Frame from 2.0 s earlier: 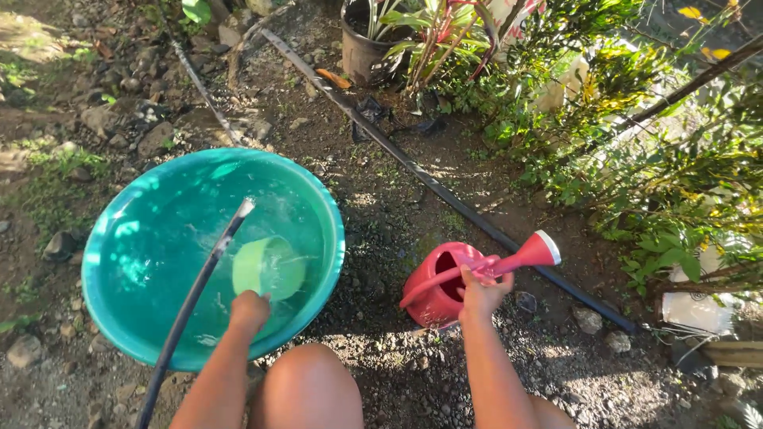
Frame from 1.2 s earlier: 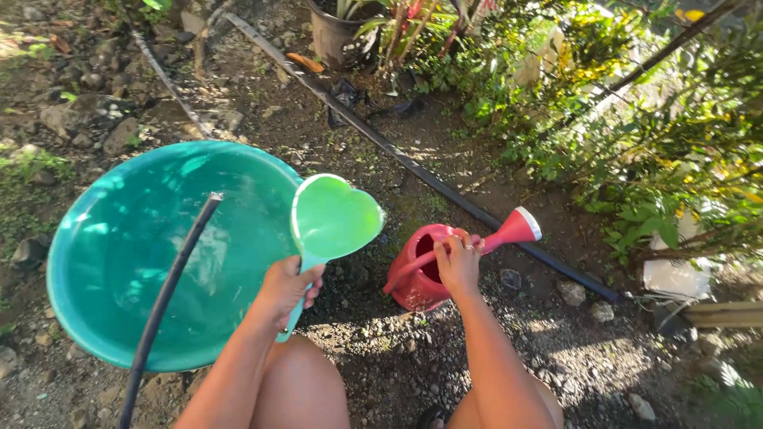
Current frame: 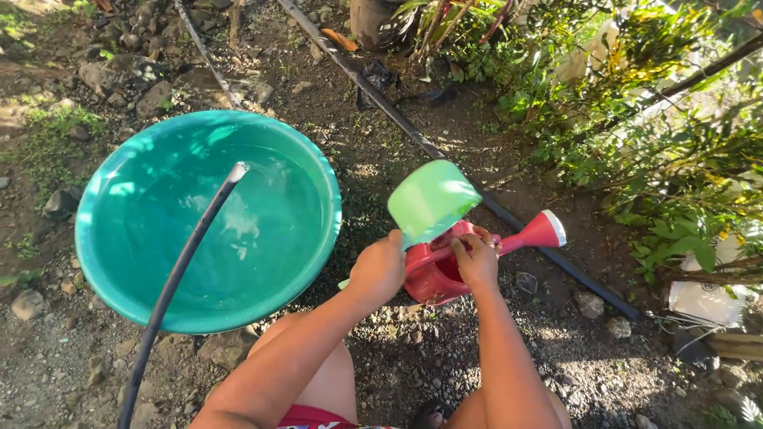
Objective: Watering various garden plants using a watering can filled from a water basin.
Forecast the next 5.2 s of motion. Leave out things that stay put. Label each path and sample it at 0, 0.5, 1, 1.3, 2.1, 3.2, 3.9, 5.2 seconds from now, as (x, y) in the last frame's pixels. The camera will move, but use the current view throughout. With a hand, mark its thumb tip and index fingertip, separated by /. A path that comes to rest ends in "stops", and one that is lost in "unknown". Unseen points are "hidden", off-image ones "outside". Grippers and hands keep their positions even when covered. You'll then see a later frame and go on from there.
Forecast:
green plastic dipper: (432, 203) (357, 174) (256, 235) (274, 225) (402, 203) (471, 223) (236, 227) (397, 213)
left hand: (402, 256)/(394, 247) (326, 224)/(330, 216) (248, 264)/(242, 266) (270, 258)/(267, 268) (384, 243)/(372, 246) (410, 256)/(417, 240) (234, 261)/(230, 261) (380, 257)/(371, 257)
right hand: (454, 241)/(458, 239) (454, 242)/(458, 243) (457, 242)/(456, 242) (452, 245)/(458, 240) (446, 252)/(459, 238) (448, 248)/(458, 236) (447, 254)/(454, 237) (449, 265)/(451, 238)

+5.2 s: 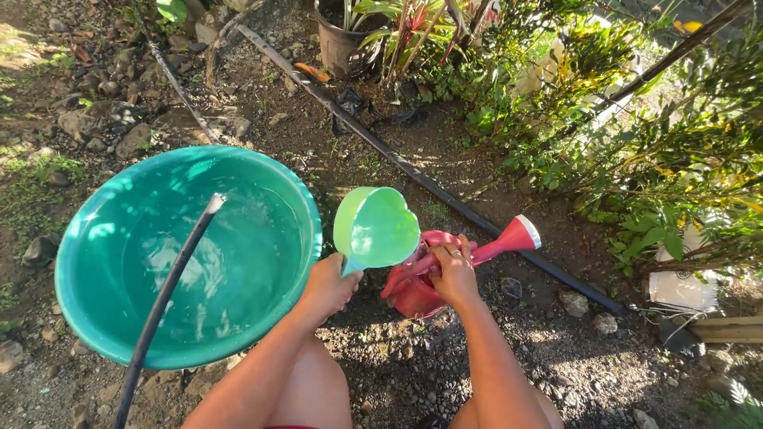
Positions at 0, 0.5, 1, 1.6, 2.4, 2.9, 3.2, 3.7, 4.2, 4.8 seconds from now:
green plastic dipper: (374, 229) (392, 221) (430, 217) (221, 255) (328, 222) (391, 223) (406, 216) (402, 191) (299, 213) (262, 260)
black water hose: (156, 307) (156, 307) (156, 307) (156, 307) (156, 307) (156, 307) (156, 307) (156, 307) (156, 307) (101, 354)
left hand: (361, 273)/(352, 274) (376, 268)/(363, 260) (376, 262)/(375, 252) (215, 284)/(215, 291) (316, 270)/(312, 273) (376, 269)/(364, 259) (383, 267)/(372, 260) (381, 252)/(372, 248) (312, 250)/(321, 252) (188, 290)/(188, 285)
right hand: (432, 276)/(430, 249) (448, 268)/(434, 249) (458, 263)/(451, 247) (449, 267)/(443, 252) (442, 270)/(437, 252) (439, 274)/(440, 250) (439, 275)/(440, 252) (442, 255)/(439, 247) (318, 270)/(313, 268) (301, 285)/(303, 288)

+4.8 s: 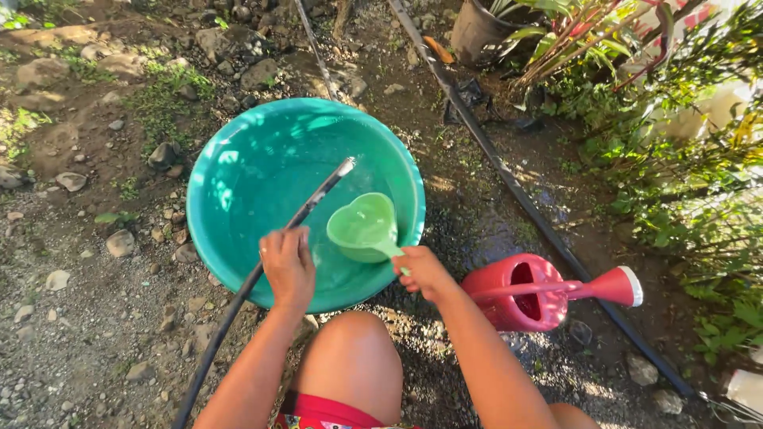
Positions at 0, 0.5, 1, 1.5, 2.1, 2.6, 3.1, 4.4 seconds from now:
green plastic dipper: (362, 228) (390, 157) (385, 158) (296, 199) (273, 215) (251, 234) (219, 285) (336, 187)
black water hose: (250, 282) (239, 294) (332, 173) (194, 313) (267, 267) (178, 382) (289, 234) (142, 311)
left hand: (305, 239)/(305, 234) (350, 174)/(347, 162) (333, 165)/(341, 171) (274, 237)/(266, 228) (271, 267)/(274, 248) (264, 274)/(263, 266) (235, 306)/(219, 291) (348, 256)/(334, 243)
right hand: (392, 263)/(392, 267) (409, 244)/(418, 220) (407, 238)/(415, 217) (355, 270)/(358, 243) (350, 282)/(348, 252) (337, 296)/(331, 266) (329, 316)/(309, 300) (440, 297)/(439, 271)

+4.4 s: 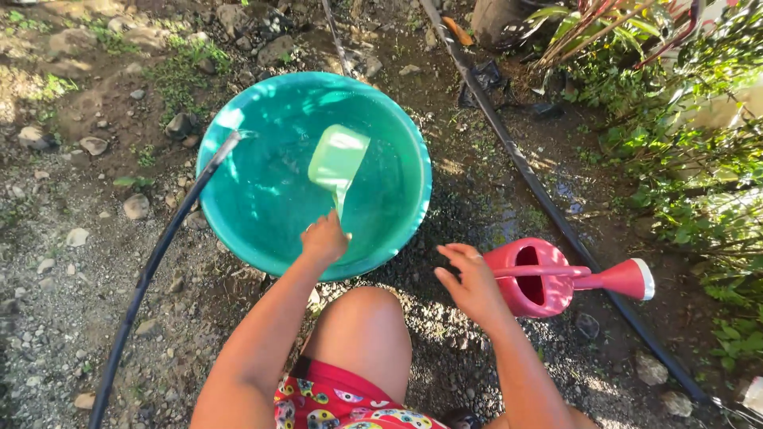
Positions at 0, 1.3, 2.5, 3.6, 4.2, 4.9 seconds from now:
green plastic dipper: (339, 160) (271, 147) (271, 147) (271, 147) (271, 147) (273, 159)
black water hose: (149, 269) (108, 231) (313, 242) (318, 211) (322, 195) (292, 225)
left hand: (350, 231)/(337, 218) (89, 286)/(83, 294) (304, 270)/(288, 251) (331, 232)/(313, 202) (318, 204)/(308, 192) (277, 195)/(268, 189)
right hand: (436, 274)/(437, 248) (344, 286)/(337, 268) (373, 250)/(376, 229) (376, 230)/(378, 211) (363, 223)/(363, 204) (363, 225)/(362, 208)

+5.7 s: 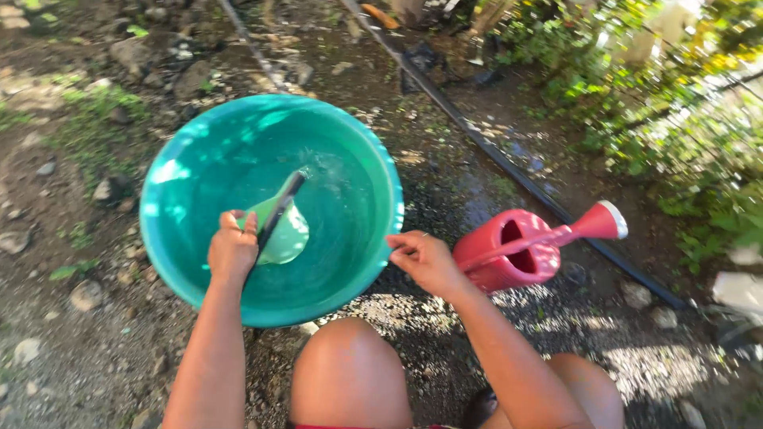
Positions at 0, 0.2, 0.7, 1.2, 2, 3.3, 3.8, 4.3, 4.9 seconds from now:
green plastic dipper: (279, 230) (301, 220) (301, 220) (301, 220) (301, 220) (301, 220) (301, 220) (301, 220) hidden
red watering can: (511, 250) (511, 250) (511, 250) (511, 250) (511, 250) (514, 243) (540, 270) outside hidden
black water hose: (265, 232) (269, 215) (218, 263) (287, 239) (272, 244) (304, 228) (304, 228) (304, 228) hidden
left hand: (251, 214)/(243, 219) (257, 206)/(244, 210) (245, 237)/(217, 238) (284, 254)/(272, 248) (298, 257)/(248, 227) (529, 235)/(520, 237) (547, 266)/(547, 271) outside unknown
right hand: (393, 256)/(387, 240) (446, 251)/(443, 235) (491, 253)/(491, 239) (479, 266)/(475, 255) (465, 270)/(462, 258) (514, 247)/(504, 239) (552, 297)/(535, 308) outside unknown

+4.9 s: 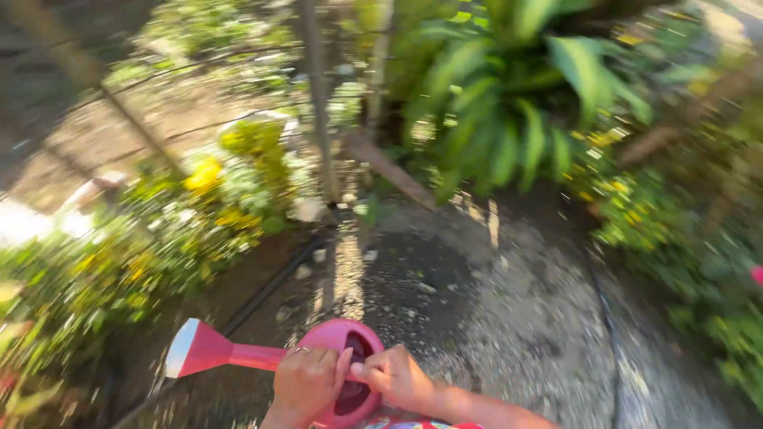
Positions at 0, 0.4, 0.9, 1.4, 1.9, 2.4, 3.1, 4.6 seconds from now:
red watering can: (337, 368) (445, 343) (619, 376) (717, 383) outside outside outside outside
left hand: (352, 355)/(332, 369) (477, 340)/(449, 341) (655, 386)/(619, 373) (757, 412)/(714, 381) outside outside outside outside
right hand: (357, 369)/(379, 388) (458, 371)/(465, 393) (609, 402)/(608, 421) (695, 416)/outside outside outside outside outside

